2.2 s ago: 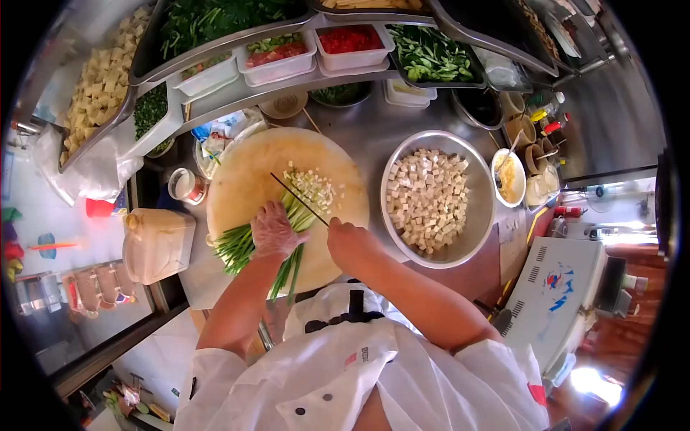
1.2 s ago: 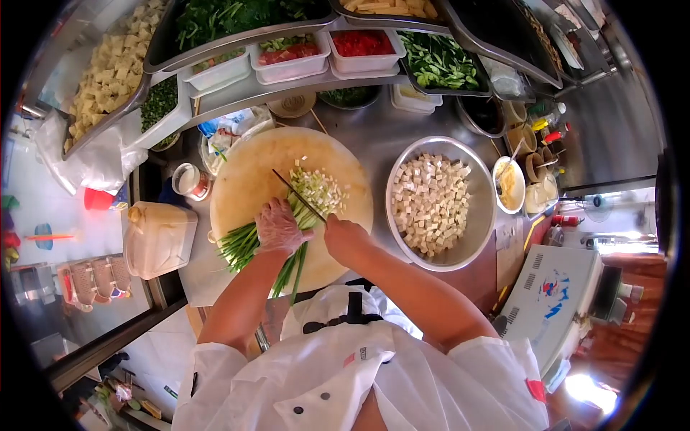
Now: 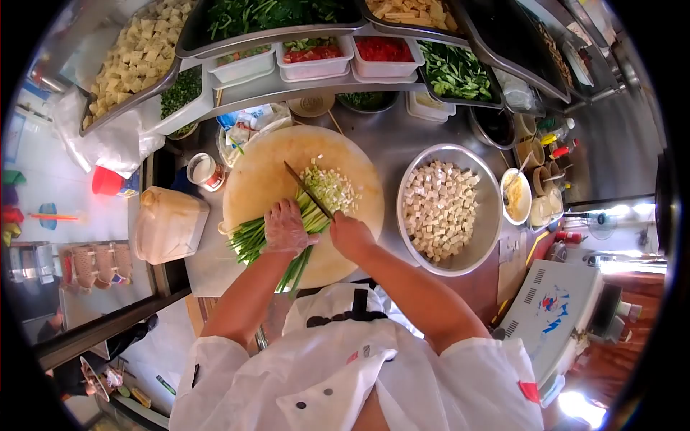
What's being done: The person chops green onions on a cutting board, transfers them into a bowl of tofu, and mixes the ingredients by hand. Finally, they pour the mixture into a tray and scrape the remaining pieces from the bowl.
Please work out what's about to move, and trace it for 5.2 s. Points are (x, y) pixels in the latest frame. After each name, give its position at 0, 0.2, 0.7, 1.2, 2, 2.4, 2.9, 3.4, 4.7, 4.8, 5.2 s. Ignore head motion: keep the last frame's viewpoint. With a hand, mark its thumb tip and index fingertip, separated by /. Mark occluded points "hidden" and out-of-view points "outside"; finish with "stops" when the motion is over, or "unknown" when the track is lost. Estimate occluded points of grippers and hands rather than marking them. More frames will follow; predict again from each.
kitchen cleaver: (310, 193) (317, 192) (316, 203) (319, 191) (311, 196) (313, 189) (306, 196) (308, 204) (311, 208) (312, 207) (305, 200)
right hand: (332, 225)/(338, 224) (342, 228)/(349, 228) (341, 238)/(347, 235) (342, 225)/(350, 225) (337, 232)/(342, 226) (338, 224)/(346, 224) (330, 225)/(337, 225) (338, 238)/(345, 236) (339, 240)/(348, 241) (339, 241)/(347, 239) (330, 233)/(336, 230)

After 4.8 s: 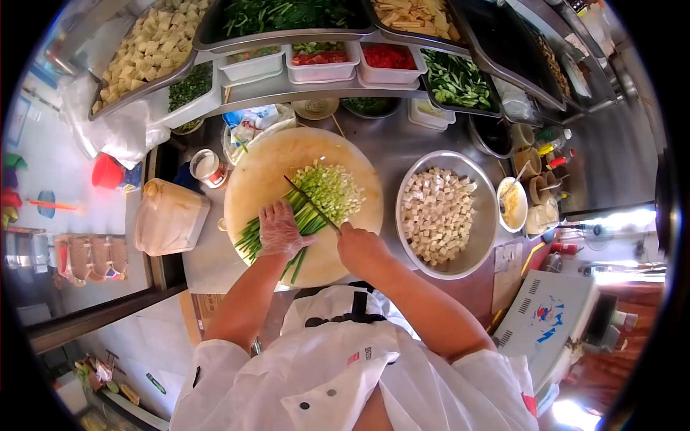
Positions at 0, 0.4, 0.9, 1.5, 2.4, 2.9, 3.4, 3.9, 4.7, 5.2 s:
kitchen cleaver: (314, 205) (307, 199) (307, 201) (301, 196) (297, 201) (313, 199) (305, 208) (295, 202) (299, 210) (294, 199)
left hand: (313, 239)/(281, 200) (310, 236)/(285, 201) (310, 234)/(281, 204) (309, 237)/(278, 201) (306, 238)/(277, 201) (305, 234)/(274, 194) (310, 244)/(272, 201) (303, 240)/(274, 201) (303, 243)/(271, 207) (300, 242)/(269, 206)
right hand: (339, 239)/(347, 237) (330, 232)/(336, 230) (334, 236)/(343, 235) (323, 224)/(331, 225) (320, 229)/(328, 229) (337, 233)/(345, 234) (330, 244)/(340, 242) (317, 231)/(325, 231) (326, 245)/(333, 240) (319, 231)/(328, 231)

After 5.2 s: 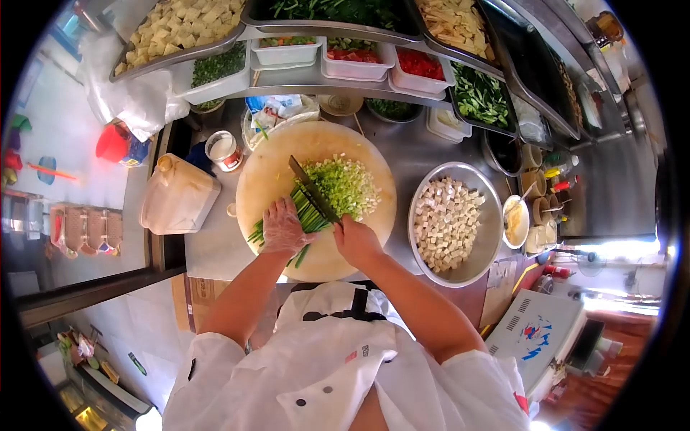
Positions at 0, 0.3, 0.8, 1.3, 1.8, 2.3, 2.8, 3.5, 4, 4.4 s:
kitchen cleaver: (315, 192) (314, 206) (310, 194) (314, 209) (309, 196) (308, 212) (304, 197) (301, 213) (302, 202) (299, 216)
left hand: (314, 235)/(286, 196) (314, 233)/(285, 197) (317, 235)/(286, 192) (313, 236)/(282, 198) (312, 241)/(282, 196) (311, 242)/(279, 202) (311, 245)/(279, 201) (306, 245)/(278, 207) (310, 250)/(272, 207) (305, 246)/(274, 209)
right hand: (336, 226)/(345, 227) (338, 242)/(347, 240) (332, 225)/(339, 226) (339, 246)/(346, 243) (330, 226)/(338, 227) (332, 248)/(341, 246) (325, 230)/(332, 230) (324, 245)/(333, 243) (327, 236)/(336, 235) (329, 251)/(335, 247)

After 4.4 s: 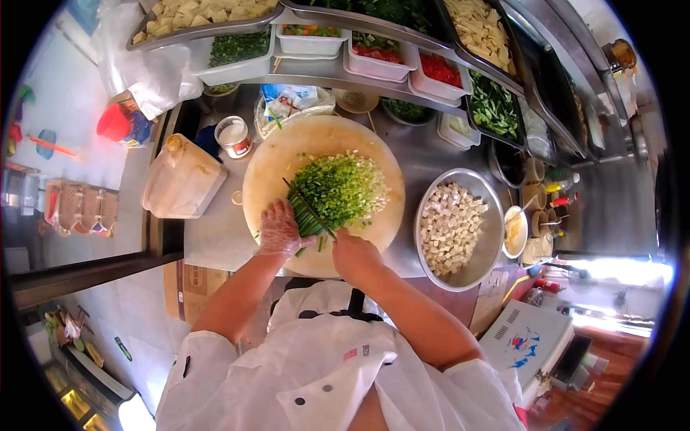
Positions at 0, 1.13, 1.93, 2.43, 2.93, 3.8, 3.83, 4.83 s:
kitchen cleaver: (310, 209) (316, 210) (318, 197) (333, 204) (331, 206) (313, 211) stops
left hand: (312, 240)/(283, 200) (314, 235)/(284, 196) (310, 241)/(280, 201) (283, 192)/(282, 188) (319, 244)/(291, 196) (314, 238)/(288, 199) (315, 238)/(288, 199) (306, 245)/(298, 222)
right hand: (339, 247)/(345, 243) (342, 247)/(349, 244) (339, 236)/(348, 237) (350, 244)/(359, 245) (347, 244)/(357, 245) (337, 249)/(344, 248) stops

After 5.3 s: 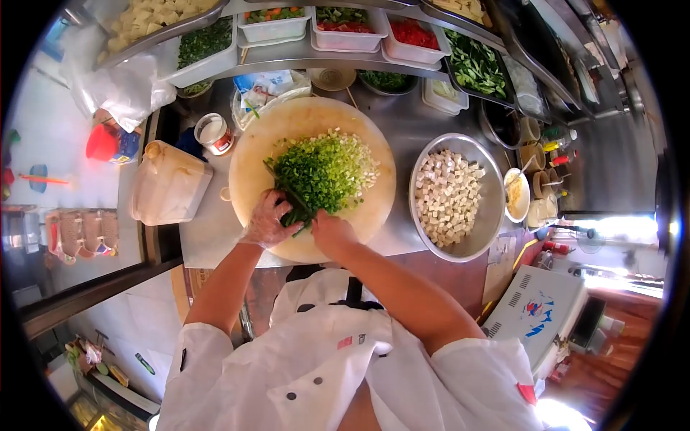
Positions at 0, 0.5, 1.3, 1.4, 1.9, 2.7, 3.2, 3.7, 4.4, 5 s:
kitchen cleaver: (291, 195) (295, 206) (306, 192) (307, 192) (320, 196) (313, 201) (293, 209) (286, 193) (305, 198) (290, 210)
left hand: (297, 227)/(289, 209) (295, 227)/(287, 211) (298, 227)/(272, 189) (301, 234)/(274, 186) (301, 220)/(274, 185) (301, 225)/(274, 192) (296, 224)/(287, 212) (295, 228)/(285, 212) (303, 225)/(279, 200) (292, 223)/(285, 216)
right hand: (314, 223)/(322, 222) (322, 239)/(331, 238) (329, 230)/(338, 230) (330, 232)/(340, 232) (337, 234)/(347, 234) (335, 236)/(344, 237) (322, 242)/(331, 241) (313, 220)/(321, 220) (332, 234)/(342, 237) (319, 243)/(328, 241)

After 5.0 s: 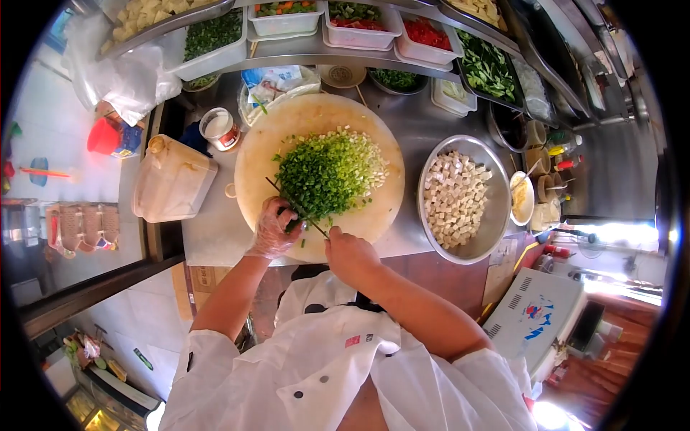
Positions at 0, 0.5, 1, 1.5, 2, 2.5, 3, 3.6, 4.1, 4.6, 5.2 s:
kitchen cleaver: (299, 209) (285, 197) (298, 209) (288, 200) (282, 206) (278, 206) (278, 217) (273, 226) (270, 224) (281, 217) (271, 220)
bunch of green onions: (289, 220) (290, 219) (287, 222) (290, 223) (289, 223) (286, 225) (280, 228) (275, 232) (276, 233) (315, 179) (315, 179)
left hand: (300, 222)/(294, 215) (295, 218)/(294, 213) (294, 221)/(293, 216) (291, 223)/(293, 217) (288, 225)/(289, 218) (285, 228)/(287, 221) (281, 234)/(282, 226) (276, 245)/(278, 233) (274, 247)/(276, 238) (277, 234)/(279, 227) (280, 244)/(280, 234)
right hand: (328, 243)/(337, 241) (313, 228)/(321, 227) (328, 241)/(336, 240) (317, 234)/(322, 231) (315, 239)/(319, 233) (311, 238)/(316, 233) (311, 247)/(318, 243) (307, 255)/(314, 251) (304, 252)/(310, 248) (313, 245)/(321, 241) (305, 247)/(313, 244)

